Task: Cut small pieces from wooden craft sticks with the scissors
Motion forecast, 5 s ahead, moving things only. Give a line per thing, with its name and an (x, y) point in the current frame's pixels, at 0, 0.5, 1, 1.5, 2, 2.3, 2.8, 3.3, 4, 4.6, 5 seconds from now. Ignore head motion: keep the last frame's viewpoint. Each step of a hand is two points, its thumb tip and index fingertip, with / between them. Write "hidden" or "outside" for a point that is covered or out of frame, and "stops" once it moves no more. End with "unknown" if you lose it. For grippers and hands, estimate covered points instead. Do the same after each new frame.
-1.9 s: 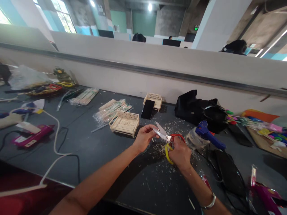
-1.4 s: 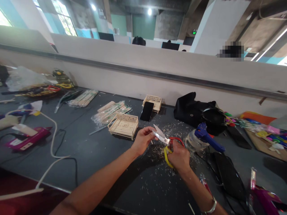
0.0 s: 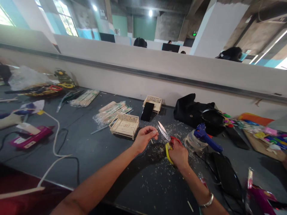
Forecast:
red and yellow handled scissors: (169, 140) (167, 138) (166, 139) (166, 140) (168, 140) (167, 140) (167, 141) (167, 144) stops
small wooden stick piece: (156, 133) (139, 118) (131, 124) hidden hidden hidden hidden hidden hidden hidden hidden
small wooden stick piece: (152, 142) (152, 142) (152, 142) (153, 140) (154, 139) (154, 140) (157, 128) (160, 132) (158, 133) (155, 134) (155, 134)
left hand: (158, 132)/(156, 133) (140, 118)/(139, 117) (132, 124)/(135, 125) (148, 139)/(151, 141) (149, 138)/(153, 135) (150, 138)/(151, 141) (156, 130)/(153, 130) (159, 134)/(160, 134) (160, 134)/(159, 135) (159, 134)/(158, 137) (160, 135)/(160, 138)
right hand: (170, 147)/(169, 145) (170, 146)/(168, 144) (169, 146)/(167, 144) (168, 146)/(166, 142) (169, 149)/(167, 146) (169, 149)/(167, 145) (166, 149)/(166, 144) (166, 150)/(165, 142) (165, 152)/(164, 147) (165, 152)/(164, 148) (165, 152)/(164, 145)

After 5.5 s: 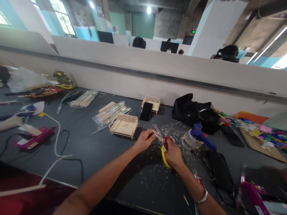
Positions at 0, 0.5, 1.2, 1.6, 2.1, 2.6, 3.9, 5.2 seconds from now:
red and yellow handled scissors: (164, 143) (163, 144) (162, 143) (159, 146) (166, 143) (176, 140) (168, 139) (165, 140)
left hand: (159, 135)/(157, 137) (158, 135)/(156, 139) (157, 134)/(160, 131) (157, 134)/(157, 136) (154, 138)/(157, 138) (155, 138)/(159, 140) (158, 132)/(157, 133) (157, 134)/(155, 132)
right hand: (164, 150)/(163, 145) (162, 151)/(161, 147) (162, 152)/(160, 147) (161, 155)/(158, 150) (164, 148)/(164, 145) (172, 142)/(172, 140) (168, 144)/(166, 139) (166, 147)/(166, 141)

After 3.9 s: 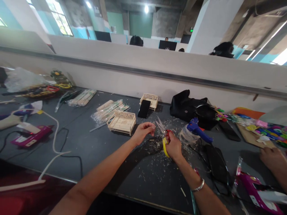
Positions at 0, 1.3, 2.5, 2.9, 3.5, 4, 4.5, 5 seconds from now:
right hand: (166, 140)/(164, 136) (164, 143)/(164, 138) (162, 145)/(162, 141) stops

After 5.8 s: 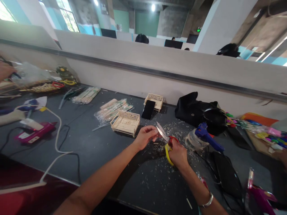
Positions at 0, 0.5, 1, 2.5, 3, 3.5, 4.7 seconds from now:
red and yellow handled scissors: (168, 141) (167, 141) (170, 139) (172, 138) (171, 137) (173, 138) (167, 140)
small wooden stick piece: (158, 132) (155, 130) (156, 126) (134, 120) (136, 119) (158, 125) (156, 131)
left hand: (159, 131)/(156, 133) (158, 132)/(157, 134) (159, 128)/(156, 131) (132, 120)/(136, 121) (133, 119)/(134, 123) (157, 124)/(156, 124) (158, 131)/(157, 130)
right hand: (169, 147)/(168, 145) (168, 149)/(167, 146) (170, 145)/(169, 143) (172, 142)/(170, 141) (171, 144)/(170, 142) (171, 142)/(170, 139) (168, 146)/(168, 143)

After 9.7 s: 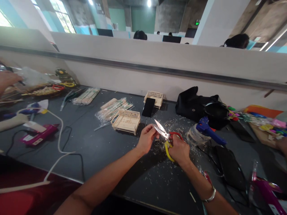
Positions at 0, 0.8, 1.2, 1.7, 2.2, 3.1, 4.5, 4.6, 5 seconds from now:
red and yellow handled scissors: (167, 137) (167, 137) (167, 137) (167, 137) (167, 137) (167, 138) (174, 133) stops
small wooden stick piece: (156, 129) (155, 129) (154, 128) (154, 128) (154, 129) (154, 129) (124, 118) (126, 120) hidden
left hand: (159, 127)/(157, 131) (159, 127)/(157, 131) (158, 127)/(156, 130) (158, 127)/(156, 130) (159, 129)/(156, 130) (160, 128)/(156, 131) (127, 117)/(129, 118) (127, 119)/(129, 120) (144, 128)/(147, 129)
right hand: (170, 144)/(170, 140) (171, 143)/(170, 140) (169, 144)/(169, 141) (169, 144)/(169, 141) (169, 144)/(169, 141) (169, 145)/(168, 141) (175, 138)/(172, 136) stops

